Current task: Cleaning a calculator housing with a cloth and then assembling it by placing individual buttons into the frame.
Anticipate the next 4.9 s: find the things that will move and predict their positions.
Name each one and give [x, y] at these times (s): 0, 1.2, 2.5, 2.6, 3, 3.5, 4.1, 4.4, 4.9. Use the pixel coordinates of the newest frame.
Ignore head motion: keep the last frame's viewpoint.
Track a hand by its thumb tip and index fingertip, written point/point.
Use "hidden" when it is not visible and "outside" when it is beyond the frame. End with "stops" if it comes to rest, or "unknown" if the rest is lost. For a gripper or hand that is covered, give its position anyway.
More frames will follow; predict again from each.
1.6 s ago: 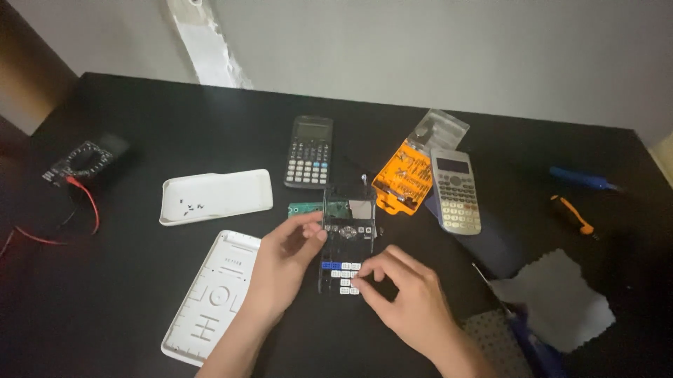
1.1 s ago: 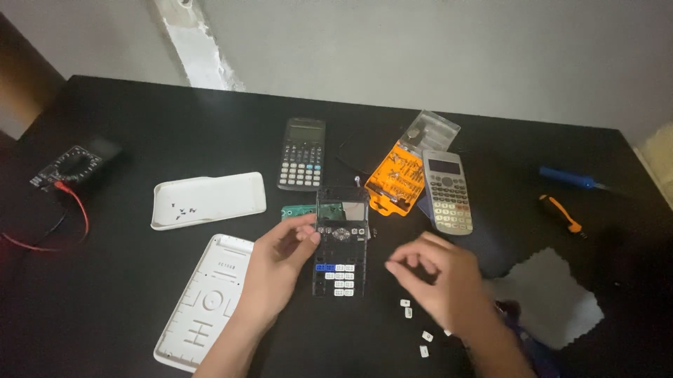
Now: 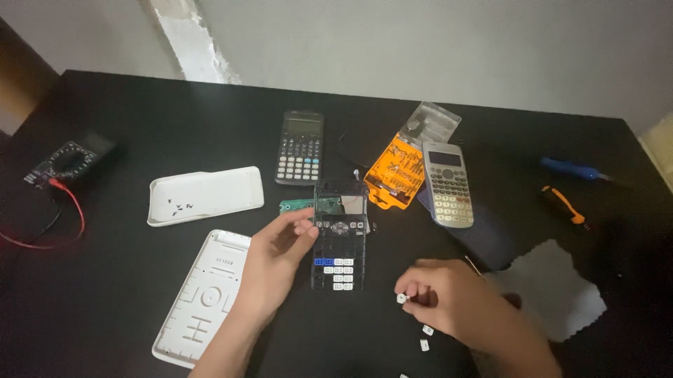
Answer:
small white calculator button: [402, 298] [358, 299] [358, 277] stops
small white calculator button: [402, 302] [402, 302] [402, 302] [402, 302] [395, 298] [369, 285] [371, 278] [368, 286] [367, 292]
right hand: [406, 309]/[400, 300] [363, 309]/[357, 301] [373, 273]/[373, 269] [386, 272]/[383, 264] [398, 306]/[396, 300] [371, 296]/[366, 281] [375, 284]/[376, 277] [355, 297]/[359, 286] [368, 298]/[371, 284]

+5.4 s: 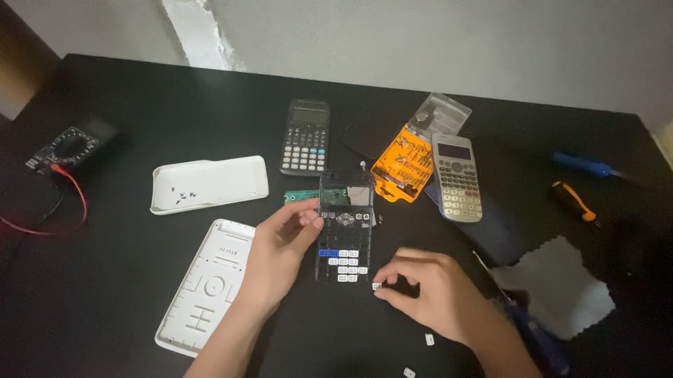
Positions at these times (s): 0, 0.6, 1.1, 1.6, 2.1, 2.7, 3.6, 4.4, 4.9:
small white calculator button: [376, 286] [363, 279] [363, 282] [361, 281] [360, 283] [362, 279] [380, 272] [367, 280] [362, 278]
right hand: [377, 293]/[376, 286] [372, 280]/[378, 270] [366, 286]/[373, 278] [365, 284]/[373, 275] [364, 284]/[373, 276] [374, 282]/[379, 276] [382, 276]/[385, 275] [368, 283]/[364, 276] [364, 279]/[369, 277]

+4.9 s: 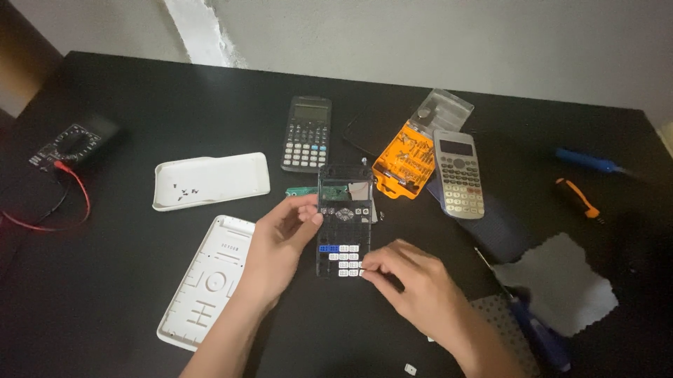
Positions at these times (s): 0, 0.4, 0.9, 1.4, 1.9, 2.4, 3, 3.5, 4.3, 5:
small white calculator button: [362, 273] [363, 273] [362, 272] [361, 270] [362, 272] [363, 273] [364, 257] stops
small white calculator button: hidden hidden hidden hidden hidden hidden hidden hidden [412, 272] [377, 254]
right hand: [364, 274]/[369, 273] [369, 282]/[377, 263] [365, 278]/[380, 270] [365, 276]/[374, 267] [365, 278]/[371, 271] [364, 277]/[369, 273] [367, 263]/[370, 257] [366, 264]/[369, 258] [414, 285]/[412, 274] [376, 265]/[371, 253]

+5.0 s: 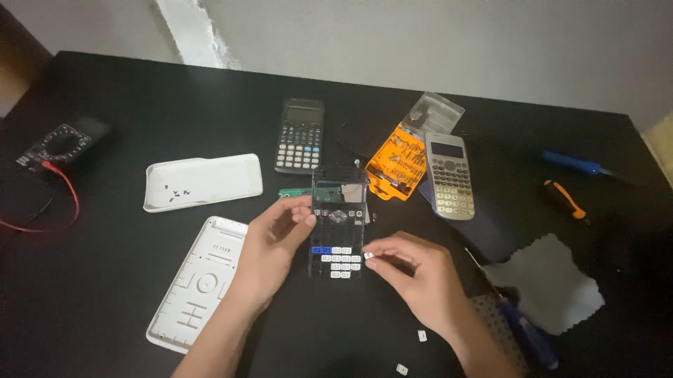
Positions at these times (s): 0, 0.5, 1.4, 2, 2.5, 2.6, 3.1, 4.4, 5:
small white calculator button: [369, 255] [371, 251] [356, 254] [354, 251] [357, 250] [355, 251] [356, 252] [399, 295] [399, 295]
right hand: [367, 266]/[363, 253] [366, 260]/[365, 238] [352, 262]/[357, 253] [358, 257]/[368, 252] [360, 259]/[361, 252] [359, 258]/[359, 253] [359, 257]/[366, 248] [437, 329]/[424, 322] [435, 325]/[430, 321]

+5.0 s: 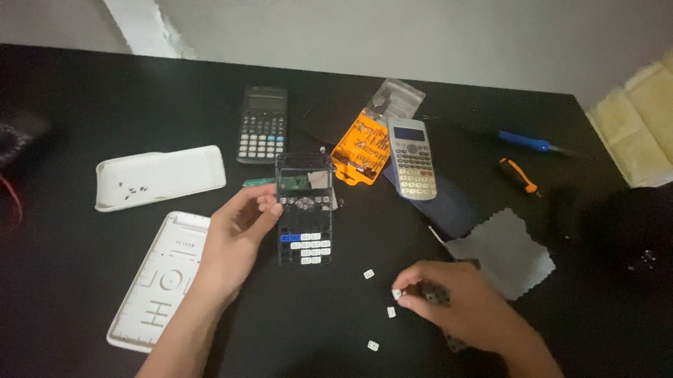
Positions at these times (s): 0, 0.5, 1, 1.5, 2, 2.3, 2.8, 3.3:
small white calculator button: [396, 294] [346, 235] [341, 233] [348, 232] [348, 238] [348, 242] [338, 242] [323, 237]
right hand: [402, 298]/[397, 295] [346, 246]/[349, 238] [334, 242]/[330, 234] [346, 240]/[340, 222] [345, 245]/[339, 238] [340, 248]/[349, 244] [337, 250]/[336, 240] [328, 239]/[329, 233]

